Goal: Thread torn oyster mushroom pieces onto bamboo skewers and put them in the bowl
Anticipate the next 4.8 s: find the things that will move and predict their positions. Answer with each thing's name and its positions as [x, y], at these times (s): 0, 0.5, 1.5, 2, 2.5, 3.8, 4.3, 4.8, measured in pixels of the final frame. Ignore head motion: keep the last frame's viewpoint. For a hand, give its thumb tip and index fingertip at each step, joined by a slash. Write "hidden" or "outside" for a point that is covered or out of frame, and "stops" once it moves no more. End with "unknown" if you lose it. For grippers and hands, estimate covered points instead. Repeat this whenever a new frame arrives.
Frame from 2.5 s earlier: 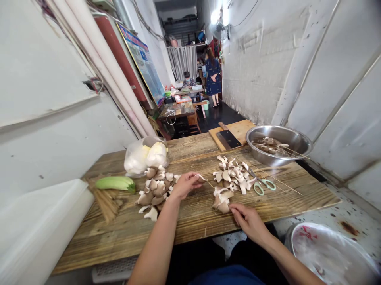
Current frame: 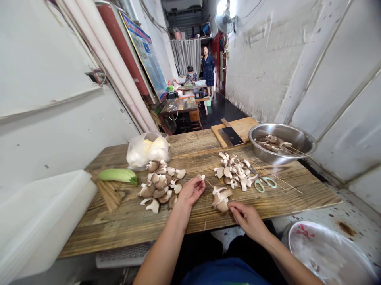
bamboo skewer with oyster mushrooms: [221, 199] [220, 200] [220, 199] [221, 199] [218, 195] [218, 198] [242, 196] [244, 198]
small torn oyster mushroom piece: [202, 177] [203, 177] [204, 177] [206, 177] [212, 183] [212, 187] hidden hidden
left hand: [201, 178]/[199, 177] [202, 178]/[199, 177] [205, 177]/[200, 180] [207, 179]/[203, 181] [209, 182]/[208, 182] [214, 185]/[211, 187] [223, 174]/[222, 173] [218, 173]/[218, 171]
right hand: [231, 208]/[226, 211] [230, 208]/[225, 211] [230, 209]/[226, 214] [231, 209]/[225, 212] [228, 205]/[222, 204] [227, 206]/[223, 212] [253, 210]/[247, 207] [253, 211]/[247, 209]

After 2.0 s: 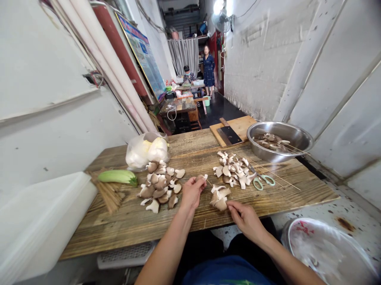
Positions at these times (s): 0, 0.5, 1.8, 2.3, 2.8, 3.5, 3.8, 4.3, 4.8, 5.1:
bamboo skewer with oyster mushrooms: [220, 198] [217, 194] [217, 196] [241, 195] [243, 196] [218, 189] [218, 191] [218, 190] [237, 185] [240, 186]
small torn oyster mushroom piece: [205, 177] [211, 182] [211, 186] hidden hidden hidden hidden hidden hidden hidden
brown-capped oyster mushroom piece: hidden hidden hidden hidden [220, 173] [195, 174] [196, 172] [199, 174] stops
left hand: [206, 178]/[202, 180] [207, 181]/[207, 181] [213, 184]/[210, 186] [222, 172]/[221, 171] [217, 172]/[217, 170] [196, 173]/[191, 173] [197, 175]/[196, 169] [200, 174]/[200, 170] [202, 174]/[202, 172] [201, 172]/[199, 168]
right hand: [230, 207]/[225, 210] [227, 203]/[221, 202] [227, 205]/[223, 210] [251, 208]/[246, 205] [252, 209]/[246, 207] [227, 199]/[223, 201] [227, 200]/[223, 203] [227, 199]/[223, 201] [243, 196]/[239, 194] [247, 199]/[243, 197]

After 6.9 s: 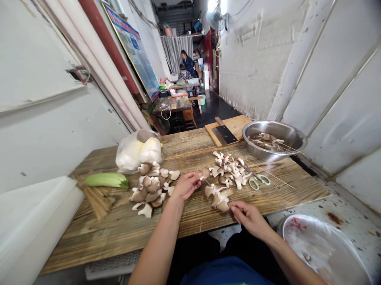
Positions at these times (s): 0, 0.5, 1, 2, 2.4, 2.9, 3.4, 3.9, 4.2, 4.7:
bamboo skewer with oyster mushrooms: [220, 198] [219, 198] [219, 198] [219, 198] [218, 197] [218, 194] [237, 192] [241, 193] [229, 197] [230, 198]
pale oyster mushroom strip: hidden hidden hidden hidden hidden hidden hidden [215, 170] [204, 170] [199, 176]
left hand: [202, 174]/[201, 175] [202, 173]/[201, 176] [200, 175]/[199, 174] [202, 177]/[201, 177] [204, 178]/[202, 178] [205, 179]/[207, 181] [207, 173]/[207, 173] [212, 171]/[211, 170] [201, 173]/[198, 171] [195, 175]/[197, 170]
right hand: [231, 208]/[229, 214] [230, 207]/[228, 212] [229, 206]/[226, 212] [228, 206]/[228, 215] [228, 207]/[227, 215] [228, 205]/[225, 211] [248, 206]/[242, 203] [252, 207]/[247, 204] [241, 209]/[235, 207] [241, 210]/[235, 209]

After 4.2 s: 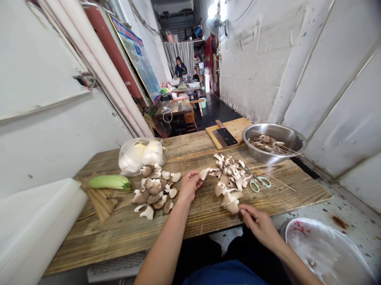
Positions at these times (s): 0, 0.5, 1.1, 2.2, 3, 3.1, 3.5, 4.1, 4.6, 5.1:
bamboo skewer with oyster mushrooms: [230, 199] [230, 200] [235, 197] [220, 193] [215, 191] [214, 192] [212, 192] [214, 191] [221, 188] [242, 191]
pale oyster mushroom strip: [205, 173] [200, 178] [208, 178] [199, 176] [196, 173] [196, 172] [197, 173] [197, 175] [198, 178] [207, 180]
left hand: [202, 175]/[199, 173] [196, 177]/[198, 173] [203, 181]/[211, 176] [196, 174]/[195, 172] [194, 173]/[193, 172] [195, 173]/[193, 172] [196, 173]/[195, 173] [198, 176]/[195, 172] [200, 178]/[197, 173] [212, 175]/[209, 176]
right hand: [242, 211]/[235, 209] [241, 212]/[235, 212] [246, 211]/[240, 209] [231, 204]/[226, 204] [225, 201]/[222, 201] [224, 201]/[220, 201] [223, 202]/[219, 202] [224, 201]/[220, 201] [233, 202]/[229, 199] [253, 206]/[249, 202]

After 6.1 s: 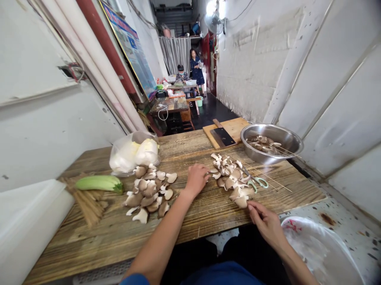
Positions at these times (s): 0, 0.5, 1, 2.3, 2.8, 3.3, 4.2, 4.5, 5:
bamboo skewer with oyster mushrooms: [238, 193] [237, 194] [211, 195] [247, 185] [252, 189] [254, 189] [223, 186] [204, 173] [191, 166]
pale oyster mushroom strip: [205, 180] [206, 180] [193, 171] [199, 180] [196, 177] stops
small white mushroom scrap: hidden hidden hidden hidden hidden [220, 184] [205, 184] [190, 169] [191, 173]
left hand: [211, 176]/[212, 173] [211, 174]/[212, 174] [197, 174]/[197, 173] [196, 176]/[196, 174] [219, 186]/[223, 182] [218, 184]/[223, 183] [206, 188]/[206, 188] [191, 173]/[191, 173] [185, 176]/[187, 177]
right hand: [250, 208]/[244, 204] [248, 209]/[243, 205] [223, 206]/[217, 206] [257, 204]/[254, 199] [262, 207]/[258, 203] [264, 210]/[259, 205] [235, 202]/[229, 201] [215, 184]/[211, 188] [197, 176]/[195, 175]

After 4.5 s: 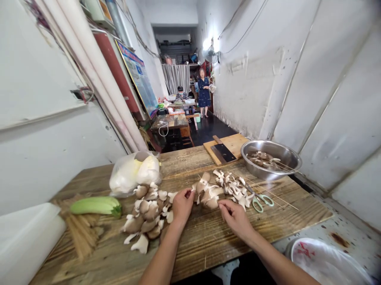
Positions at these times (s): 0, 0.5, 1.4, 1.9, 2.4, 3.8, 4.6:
bamboo skewer with oyster mushrooms: [208, 192] [195, 185] [259, 185] [252, 199] [218, 212] [215, 206] [213, 206]
small white mushroom scrap: [193, 188] [195, 192] [198, 200] [198, 200] hidden hidden hidden
small torn oyster mushroom piece: hidden hidden hidden [226, 188] [204, 194] [200, 191] [200, 191]
left hand: [195, 193]/[195, 193] [188, 196]/[190, 197] [224, 188]/[224, 190] [233, 190]/[226, 189] [204, 193]/[200, 192] [199, 193]/[198, 191] [200, 192]/[198, 192]
right hand: [220, 205]/[216, 209] [201, 196]/[199, 195] [268, 202]/[265, 199] [265, 214]/[259, 212] [233, 226]/[230, 225] [230, 217]/[227, 218] [229, 217]/[226, 217]

